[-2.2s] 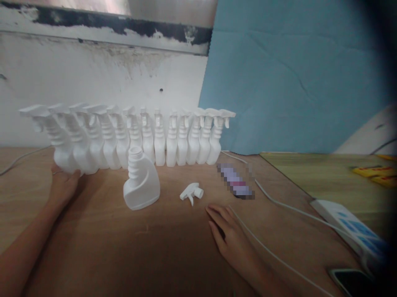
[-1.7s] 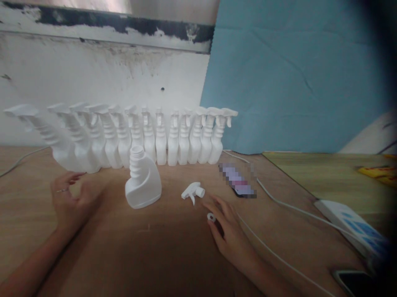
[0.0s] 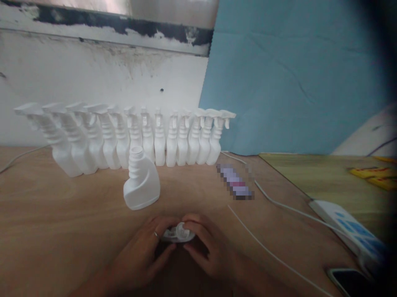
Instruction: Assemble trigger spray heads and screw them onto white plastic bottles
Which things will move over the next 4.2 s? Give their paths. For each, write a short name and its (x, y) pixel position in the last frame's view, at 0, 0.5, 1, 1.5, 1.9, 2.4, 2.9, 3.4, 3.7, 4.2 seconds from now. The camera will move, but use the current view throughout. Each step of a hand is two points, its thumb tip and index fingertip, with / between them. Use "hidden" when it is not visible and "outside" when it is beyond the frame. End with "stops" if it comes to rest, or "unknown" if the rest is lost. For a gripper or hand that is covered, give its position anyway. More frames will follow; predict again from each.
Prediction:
white trigger spray head: (179, 234) (182, 236) (182, 236) (175, 226) (178, 230) (177, 231) (176, 233) (175, 235) (173, 242) (174, 247)
thin translucent dip tube: (274, 257) (274, 257) (274, 257) (274, 257) (274, 257) (233, 253) (215, 197) (212, 211) (212, 215) (211, 217)
left hand: (171, 247)/(180, 223) (175, 247)/(186, 235) (178, 248)/(188, 235) (168, 236)/(175, 220) (168, 237)/(178, 222) (167, 240)/(180, 227) (172, 240)/(176, 229) (174, 238)/(172, 229) (174, 241)/(173, 233) (175, 245)/(174, 238)
right hand: (191, 245)/(181, 227) (185, 242)/(179, 234) (185, 244)/(180, 238) (196, 233)/(189, 216) (230, 213)/(227, 209) (205, 221)/(199, 216) (206, 208)/(201, 210) (203, 214)/(198, 217) (200, 221)/(195, 222) (196, 226)/(192, 230)

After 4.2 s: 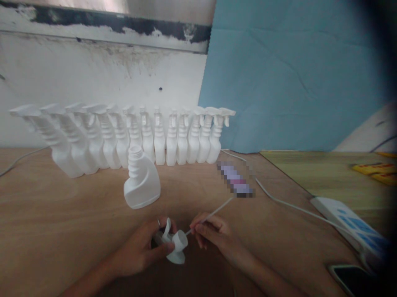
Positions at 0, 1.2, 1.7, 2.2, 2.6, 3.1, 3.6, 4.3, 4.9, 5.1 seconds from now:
white plastic bottle body: (141, 181) (141, 181) (141, 181) (141, 181) (141, 181) (133, 192) (125, 194) (143, 211) (147, 218) (147, 217)
white trigger spray head: (174, 246) (177, 251) (180, 247) (184, 230) (235, 200) (254, 194) (254, 197) (234, 203) (211, 220) (210, 220)
thin translucent dip tube: (211, 215) (222, 217) (241, 222) (209, 173) (212, 176) (218, 176) (204, 187) (205, 203) hidden hidden
left hand: (175, 244)/(174, 237) (176, 255)/(177, 245) (182, 248)/(180, 242) (174, 238)/(176, 225) (132, 204)/(115, 191) (120, 189)/(113, 181) (107, 184)/(104, 183) (127, 199)/(120, 191) (131, 202)/(126, 194) (130, 202)/(125, 195)
right hand: (196, 224)/(193, 228) (193, 233)/(195, 244) (193, 230)/(197, 242) (191, 241)/(193, 228) (241, 198)/(238, 192) (260, 186)/(252, 181) (258, 188)/(252, 184) (236, 196)/(235, 185) (209, 230)/(202, 205) (208, 226)/(207, 221)

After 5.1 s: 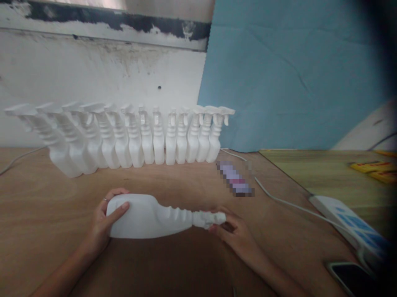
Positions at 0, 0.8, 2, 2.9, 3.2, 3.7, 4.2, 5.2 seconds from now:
white plastic bottle body: (146, 217) (154, 224) (155, 226) (156, 228) (157, 231) (155, 227) (155, 227) (168, 237)
white trigger spray head: (209, 219) (217, 220) (217, 220) (220, 218) (221, 219) (218, 220) (218, 220) (234, 215)
left hand: (129, 202)/(124, 194) (138, 204)/(133, 198) (139, 206)/(135, 200) (138, 211)/(132, 208) (139, 214)/(132, 211) (138, 204)/(132, 203) (138, 203)/(133, 202) (149, 212)/(149, 211)
right hand: (207, 225)/(206, 220) (211, 229)/(208, 210) (208, 225)/(209, 211) (207, 221)/(209, 217) (209, 220)/(212, 221) (208, 223)/(209, 217) (213, 223)/(209, 210) (219, 222)/(210, 207)

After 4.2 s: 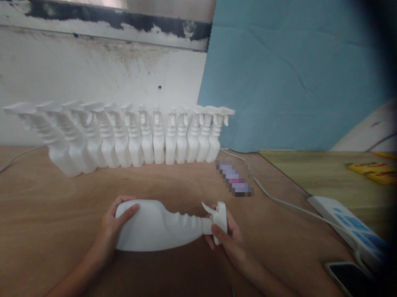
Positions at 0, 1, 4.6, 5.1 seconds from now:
white plastic bottle body: (155, 226) (168, 237) (86, 166) (120, 189)
white trigger spray head: (218, 219) (233, 215) (56, 122) (131, 160)
left hand: (138, 202)/(132, 201) (149, 212)/(148, 211) unknown
right hand: (213, 223)/(209, 210) (219, 222)/(209, 207) (257, 189)/(254, 203) (249, 194)/(249, 191)

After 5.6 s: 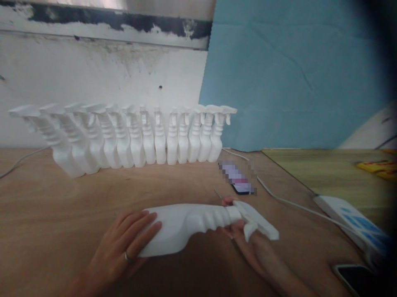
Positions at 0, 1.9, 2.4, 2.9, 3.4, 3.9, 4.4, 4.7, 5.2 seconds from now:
white plastic bottle body: (176, 227) hidden hidden (17, 181) stops
white trigger spray head: (254, 221) (236, 193) (220, 197) (205, 206) (177, 206) (162, 199) (164, 206) (166, 212) (169, 216)
thin translucent dip tube: hidden (247, 248) (230, 261) (251, 272) (242, 260) (247, 246) stops
small clear-handled screwdriver: (219, 196) (219, 196) (219, 196) (219, 196) (219, 196) (228, 206) (234, 195) (210, 223) (214, 230)
right hand: (230, 216)/(225, 202) (242, 203)/(235, 202) (228, 208)/(226, 210) (214, 211)/(207, 208) (199, 206)/(193, 201) (226, 200)/(223, 201) (236, 190)/(235, 185) (210, 220)/(205, 198) (199, 228)/(196, 225)

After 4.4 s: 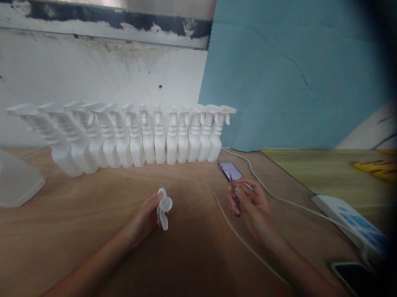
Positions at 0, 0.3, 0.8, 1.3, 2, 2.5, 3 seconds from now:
white trigger spray head: (164, 206) (166, 211) (169, 216) (173, 223) (171, 228) (171, 222) (170, 217)
small clear-handled screwdriver: (234, 195) (210, 223) (214, 230) (209, 266) (212, 269) (205, 270) (209, 261)
left hand: (163, 192)/(166, 204) (167, 194)/(168, 207) (173, 199)/(172, 212) (180, 208)/(175, 222) (180, 209)/(174, 222) unknown
right hand: (235, 189)/(234, 184) (210, 220)/(205, 198) (199, 227)/(196, 225) (193, 249)/(184, 254) (193, 257)/(182, 252) (189, 257)/(181, 249) (194, 242)/(187, 236)

